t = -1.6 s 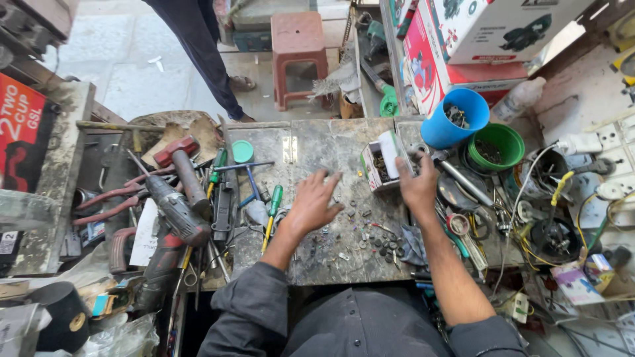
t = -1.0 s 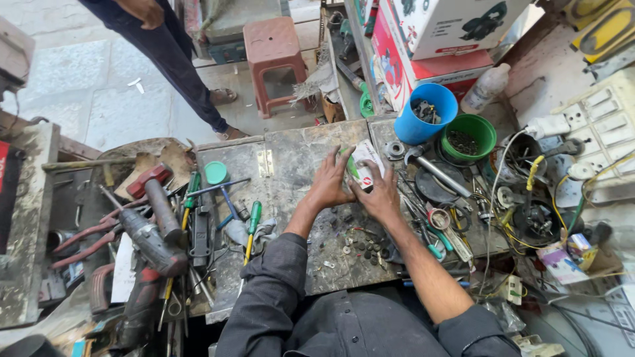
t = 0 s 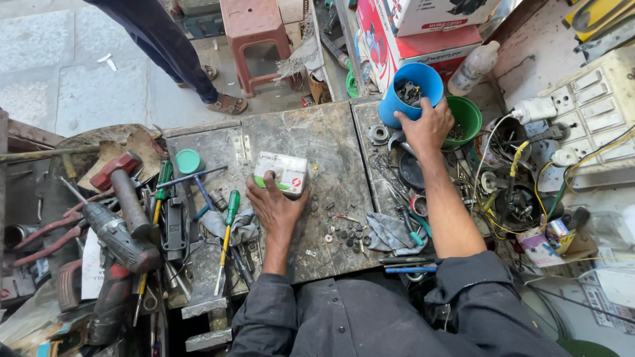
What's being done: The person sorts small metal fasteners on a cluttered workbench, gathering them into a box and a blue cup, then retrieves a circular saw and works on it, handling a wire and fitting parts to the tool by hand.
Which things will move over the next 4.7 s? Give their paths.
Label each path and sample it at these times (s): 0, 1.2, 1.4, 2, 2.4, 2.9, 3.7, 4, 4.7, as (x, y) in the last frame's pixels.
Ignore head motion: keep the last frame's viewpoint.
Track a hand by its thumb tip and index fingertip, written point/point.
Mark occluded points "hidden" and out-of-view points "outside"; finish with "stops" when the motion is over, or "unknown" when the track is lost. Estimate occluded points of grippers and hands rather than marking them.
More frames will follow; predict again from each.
small white and green cardboard box: (281, 174) (285, 169) (282, 169) (282, 170) (262, 174) (221, 190) (257, 265) (285, 325) outside
blue plastic cup of metal parts: (411, 95) (397, 202) (360, 181) (355, 170) (355, 170) (355, 170) (355, 170) (355, 170) hidden
green tub of small screws: (459, 122) (459, 122) (459, 122) (453, 122) (435, 105) (305, 221) (296, 223) stops
left hand: (306, 188)/(269, 171) (310, 189)/(273, 164) (308, 187)/(270, 163) (306, 186)/(270, 164) (285, 191)/(244, 169) (246, 210)/(199, 183) (261, 303)/(237, 241) outside/(275, 315) outside
right hand: (397, 114)/(420, 102) (394, 231)/(408, 222) (357, 210)/(371, 201) (433, 140)/(448, 127) (429, 132)/(434, 127) (328, 251)/(319, 242) (318, 280)/(309, 236) (300, 310)/(284, 268) outside

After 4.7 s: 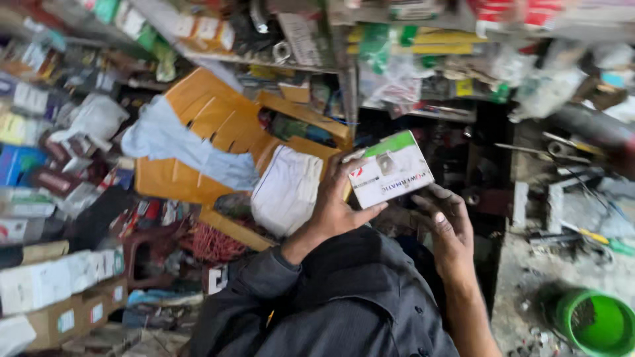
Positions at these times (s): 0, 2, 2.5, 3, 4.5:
small white and green cardboard box: (389, 170) hidden hidden (85, 14) (348, 149)
right hand: (439, 215)/(439, 192) (420, 173)/(418, 172) (384, 164)/(382, 164) (348, 144)/(347, 142) (351, 138)/(349, 134)

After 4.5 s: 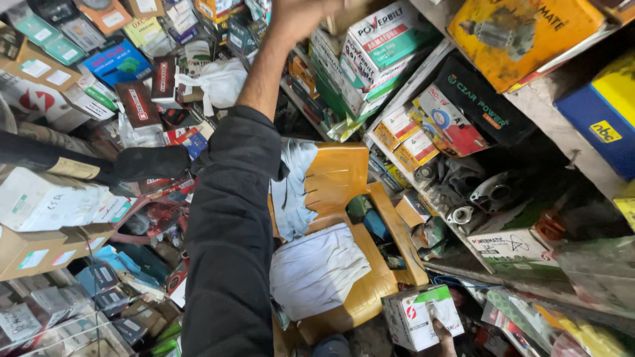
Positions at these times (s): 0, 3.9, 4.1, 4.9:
right hand: (437, 316)/(429, 298) (410, 335)/(407, 328) outside outside

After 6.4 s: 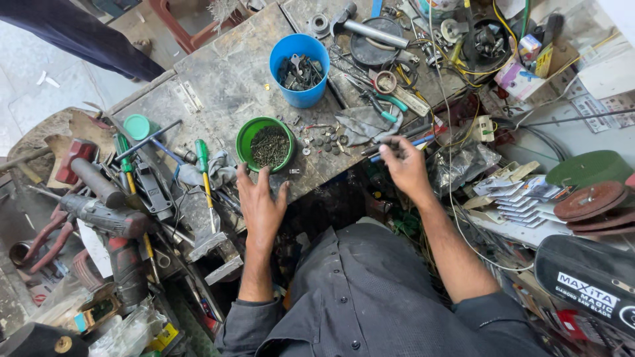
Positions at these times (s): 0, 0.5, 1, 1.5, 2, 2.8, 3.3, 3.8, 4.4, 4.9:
green tub of small screws: (265, 146) (265, 146) (265, 146) (265, 146) (265, 146) (270, 147) (265, 138) (278, 139) (297, 134) (310, 152)
round dark grey lid: (377, 43) (377, 43) (377, 35) (396, 27) (266, 148) (264, 144) (261, 136) (275, 135) (274, 138) (286, 159)
steel claw hammer: (369, 33) (365, 28) (375, 16) stops
left hand: (286, 184)/(266, 168) (285, 202)/(259, 185) (284, 207)/(258, 192) (290, 207)/(265, 193) (260, 181)/(242, 168) (260, 153)/(246, 142) (273, 137)/(244, 115) (296, 136)/(251, 108) (299, 150)/(263, 101) (318, 160)/(277, 115)
right hand: (382, 142)/(382, 137) (381, 41)/(384, 23) (358, 47)/(402, 6) (377, 49)/outside (281, 176)/(259, 125) (266, 162)/(257, 129) (267, 162)/(266, 126) (278, 169)/(291, 120) (310, 164)/(321, 131) (348, 147)/(318, 137)

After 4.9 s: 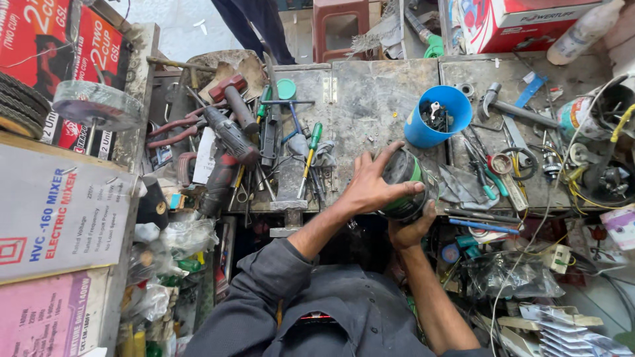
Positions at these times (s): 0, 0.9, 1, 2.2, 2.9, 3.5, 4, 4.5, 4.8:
green tub of small screws: (404, 186) (396, 191) (393, 195) (387, 205) (329, 140) (345, 137) (357, 136) stops
round dark grey lid: (397, 178) (388, 177) (390, 183) (390, 192) (333, 129) (344, 124) (364, 133) stops
left hand: (421, 195)/(401, 142) (393, 220)/(410, 157) (391, 230)/(412, 164) (381, 237)/(414, 175) (337, 157)/(341, 114) (354, 149)/(352, 101) (368, 212)/(373, 168) (403, 187)/(400, 162) (404, 169)/(401, 146)
right hand: (436, 202)/(409, 180) (424, 202)/(390, 173) (419, 192)/(384, 171) (413, 202)/(377, 179) (423, 319)/(422, 315) (413, 343)/(414, 339) (411, 338)/(409, 335) (429, 285)/(431, 282) (420, 286)/(421, 280)

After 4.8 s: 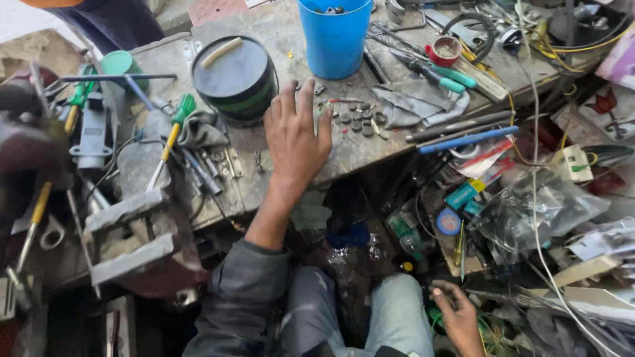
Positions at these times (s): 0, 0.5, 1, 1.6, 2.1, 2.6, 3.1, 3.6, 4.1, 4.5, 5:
blue plastic cup of metal parts: (335, 32) (341, 27) (347, 22) (458, 340) (472, 322) (458, 285) (458, 284) (459, 279) (459, 284) hidden hidden
green tub of small screws: (238, 89) (238, 89) (238, 89) (238, 89) (238, 89) (238, 89) (238, 89) (238, 89) (245, 67) (331, 196) (371, 254)
round dark grey lid: (230, 67) (230, 67) (230, 67) (230, 67) (230, 67) (230, 67) (230, 67) (230, 67) (235, 49) (324, 184) (368, 252)
right hand: (433, 284)/(431, 276) outside (487, 328)/(487, 319) (469, 351)/(454, 338) (482, 341)/(472, 337) (459, 281)/(455, 281) (454, 277)/(456, 277) (451, 276)/(450, 275) (453, 279)/(450, 275) (454, 249)/(452, 235) (378, 241)/(380, 230)

